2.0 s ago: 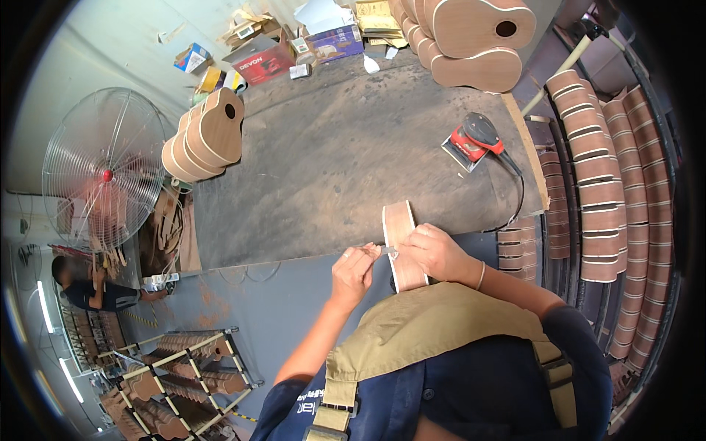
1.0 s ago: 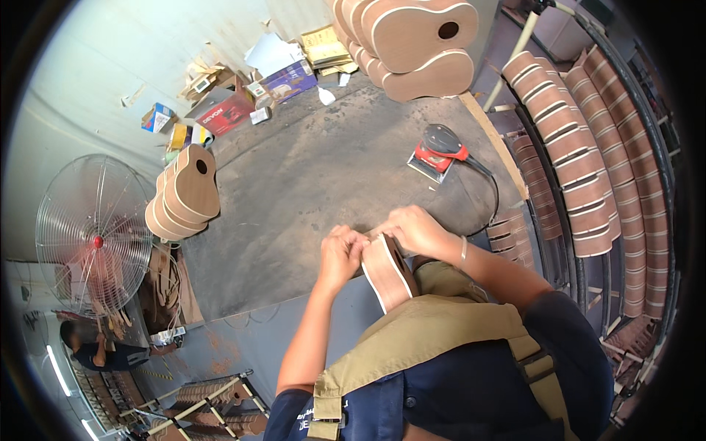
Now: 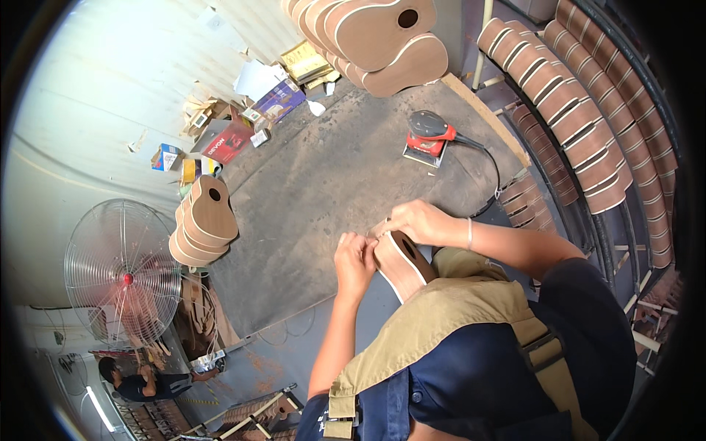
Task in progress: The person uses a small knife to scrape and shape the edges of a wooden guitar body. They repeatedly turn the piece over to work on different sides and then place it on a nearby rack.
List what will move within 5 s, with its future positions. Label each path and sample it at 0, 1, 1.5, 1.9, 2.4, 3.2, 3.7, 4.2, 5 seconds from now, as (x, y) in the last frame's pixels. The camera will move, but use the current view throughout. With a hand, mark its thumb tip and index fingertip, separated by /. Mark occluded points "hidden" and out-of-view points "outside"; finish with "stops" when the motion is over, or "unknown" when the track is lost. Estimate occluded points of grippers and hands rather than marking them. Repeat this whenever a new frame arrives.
small metal scraping knife: (381, 227) (405, 263) (412, 270) (446, 215) (412, 223) (376, 212) (370, 226) (379, 244) (386, 210)
left hand: (371, 245)/(370, 246) (396, 274)/(395, 273) (406, 283)/(404, 282) (427, 279)/(374, 262) (385, 276)/(383, 256) (366, 233)/(340, 222) (360, 235)/(358, 235) (364, 253)/(368, 248) (374, 216)/(375, 215)
right hand: (399, 230)/(383, 230) (424, 258)/(406, 259) (439, 267)/(416, 267) (459, 222)/(453, 215) (413, 231)/(415, 228) (386, 209)/(385, 207) (379, 224)/(377, 221) (391, 239)/(384, 240) (393, 203)/(388, 205)

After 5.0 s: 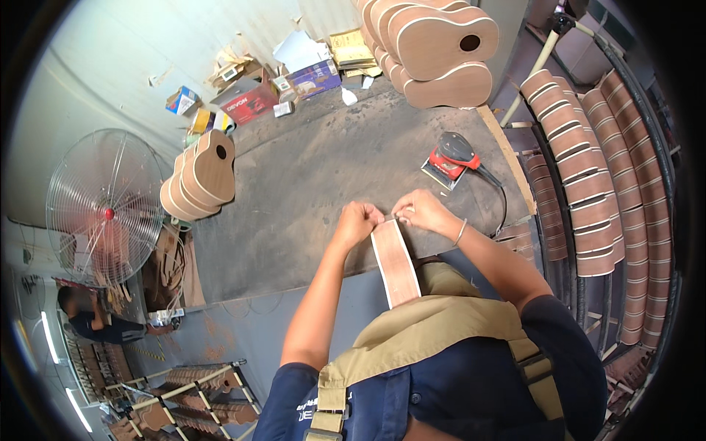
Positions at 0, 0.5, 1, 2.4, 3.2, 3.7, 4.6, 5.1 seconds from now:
wooden guitar body with white binding: (396, 265) (395, 270) (392, 267) (389, 276) (372, 228) (372, 232) (366, 226) (350, 233)
small metal scraping knife: (389, 217) (387, 227) (391, 245) (450, 243) (378, 172) (340, 187) (379, 276) (397, 214)
left hand: (377, 220)/(377, 219) (373, 239)/(375, 236) (376, 257)/(379, 254) (386, 260)/(340, 239) (367, 203)/(341, 183) (341, 199)/(327, 188) (360, 184)/(358, 179) (344, 237)/(321, 229)
right hand: (399, 213)/(394, 213) (406, 230)/(390, 228) (416, 247)/(397, 240) (446, 261)/(446, 244) (375, 173)/(371, 174) (348, 187)/(343, 187) (374, 277)/(372, 269) (398, 219)/(394, 214)

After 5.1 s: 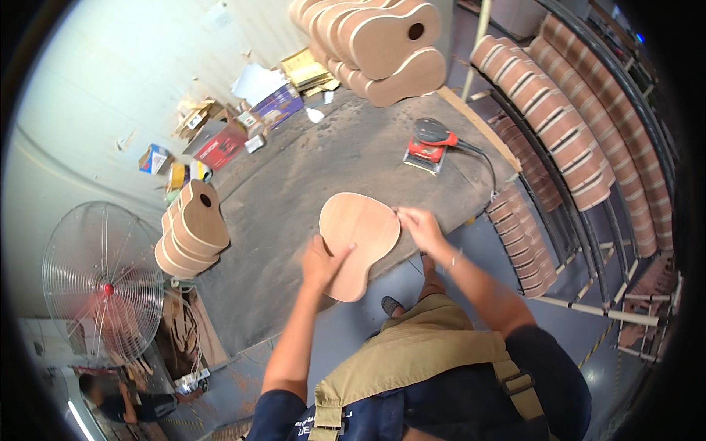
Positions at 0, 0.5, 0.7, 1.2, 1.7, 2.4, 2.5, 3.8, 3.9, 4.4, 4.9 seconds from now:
wooden guitar body with white binding: (355, 243) (363, 247) (361, 246) (361, 244) (360, 241) (337, 241) (336, 244) (367, 258) stops
small metal scraping knife: (395, 211) (368, 202) (396, 210) (380, 257) (373, 323) (443, 258) (443, 254) (368, 229) (377, 233) (413, 243) (365, 209)
left hand: (351, 247)/(326, 247) (357, 254)/(335, 262) (356, 253)/(335, 260) (354, 248)/(334, 253) (355, 249)/(326, 243) (323, 266)/(300, 247) (309, 255)/(291, 239) (346, 235)/(322, 222) (345, 234)/(321, 222) (337, 236)/(315, 232) (350, 267)/(344, 240)
right hand: (398, 215)/(392, 212) (372, 207)/(366, 205) (396, 215)/(392, 211) (381, 261)/(377, 255) (376, 324)/(372, 323) (449, 259)/(445, 259) (448, 255)/(444, 256) (373, 232)/(365, 232) (383, 234)/(375, 234) (413, 248)/(409, 243) (368, 212)/(363, 212)

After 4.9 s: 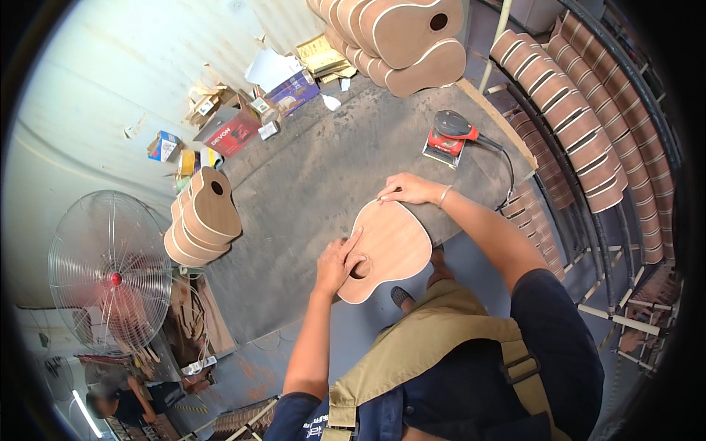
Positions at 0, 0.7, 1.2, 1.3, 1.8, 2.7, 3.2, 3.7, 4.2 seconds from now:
wooden guitar body with white binding: (383, 247) (379, 246) (376, 245) (377, 245) (376, 245) (392, 227) (629, 250) (622, 210) (614, 219)
small metal scraping knife: (383, 198) (414, 209) (418, 222) (416, 233) (393, 286) (496, 296) (547, 312) (542, 326) (523, 283)
left hand: (366, 258)/(360, 229) (365, 257)/(352, 230) (366, 255)/(351, 231) (366, 255)/(351, 231) (366, 253)/(350, 229) (370, 266)/(359, 267) (596, 251)/(596, 224) (610, 214)/(612, 187) (428, 232)/(415, 220)
right hand: (385, 202)/(380, 201) (416, 215)/(410, 211) (418, 225)/(414, 219) (416, 237)/(412, 230) (393, 288)/(388, 283) (496, 300)/(492, 296) (545, 313)/(544, 311) (541, 326)/(541, 324) (523, 285)/(523, 282)

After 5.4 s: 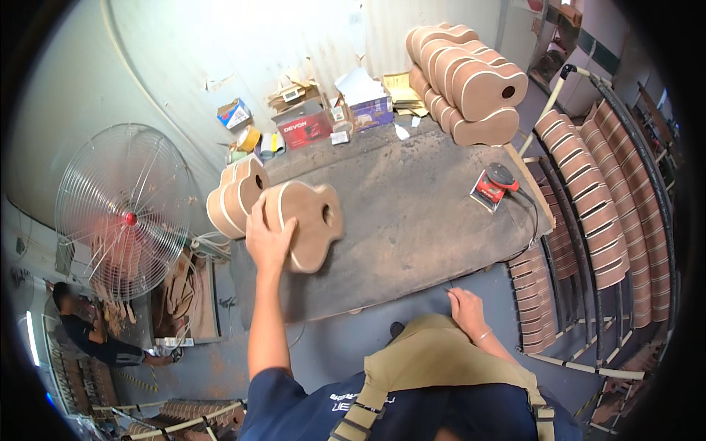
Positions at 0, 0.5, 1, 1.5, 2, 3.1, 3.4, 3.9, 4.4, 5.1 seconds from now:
wooden guitar body with white binding: (302, 226) (361, 324) (401, 294) (400, 288) (401, 293) (396, 293) (396, 285) (397, 288) (394, 292) (404, 288)
small metal scraping knife: (449, 291) (412, 276) (446, 259) (406, 247) (380, 257) (375, 265) (390, 305) (401, 284) (388, 256) (428, 258)
left hand: (291, 223)/(262, 197) (354, 308)/(335, 288) (409, 257)/(386, 258) (390, 305)/(391, 299) (367, 259)/(368, 257) (362, 275)/(366, 273) (375, 306)/(382, 303) (381, 291)/(385, 290) (376, 263)/(377, 262) (410, 310)/(395, 270)
right hand: (450, 296)/(450, 295) (418, 280)/(419, 281) (447, 268)/(444, 263) (412, 251)/(411, 249) (388, 254)/(387, 252) (390, 268)/(384, 265) (414, 293)/(407, 292) (421, 285)/(405, 281) (406, 258)/(394, 255) (445, 271)/(438, 262)

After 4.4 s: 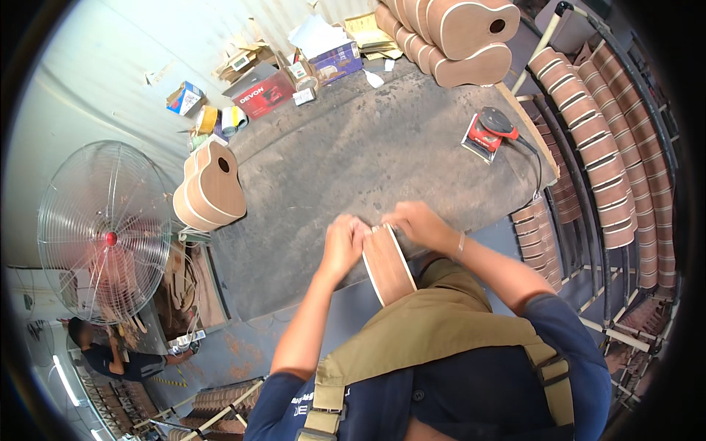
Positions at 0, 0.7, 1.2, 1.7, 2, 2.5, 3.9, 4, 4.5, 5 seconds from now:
wooden guitar body with white binding: (388, 266) (398, 267) (388, 259) (384, 253) (386, 251) (386, 248) (380, 247) (380, 247) (381, 246) (385, 252)
small metal scraping knife: (376, 227) (422, 232) (398, 224) (362, 230) (356, 217) (390, 279) (392, 246) (393, 248) (396, 256) (381, 224)
left hand: (363, 236)/(365, 235) (406, 290)/(384, 248) (391, 287)/(385, 273) (348, 237)/(349, 232) (342, 226)/(344, 223) (373, 294)/(381, 281) (378, 258)/(380, 251) (376, 262)/(382, 254) (383, 272)/(386, 262) (371, 239)/(371, 239)
right hand: (398, 228)/(384, 226) (443, 246)/(435, 235) (425, 223)/(420, 221) (377, 228)/(372, 226) (373, 214)/(363, 214) (415, 283)/(399, 277) (419, 242)/(399, 239) (420, 244)/(400, 241) (422, 259)/(402, 254) (414, 228)/(395, 226)

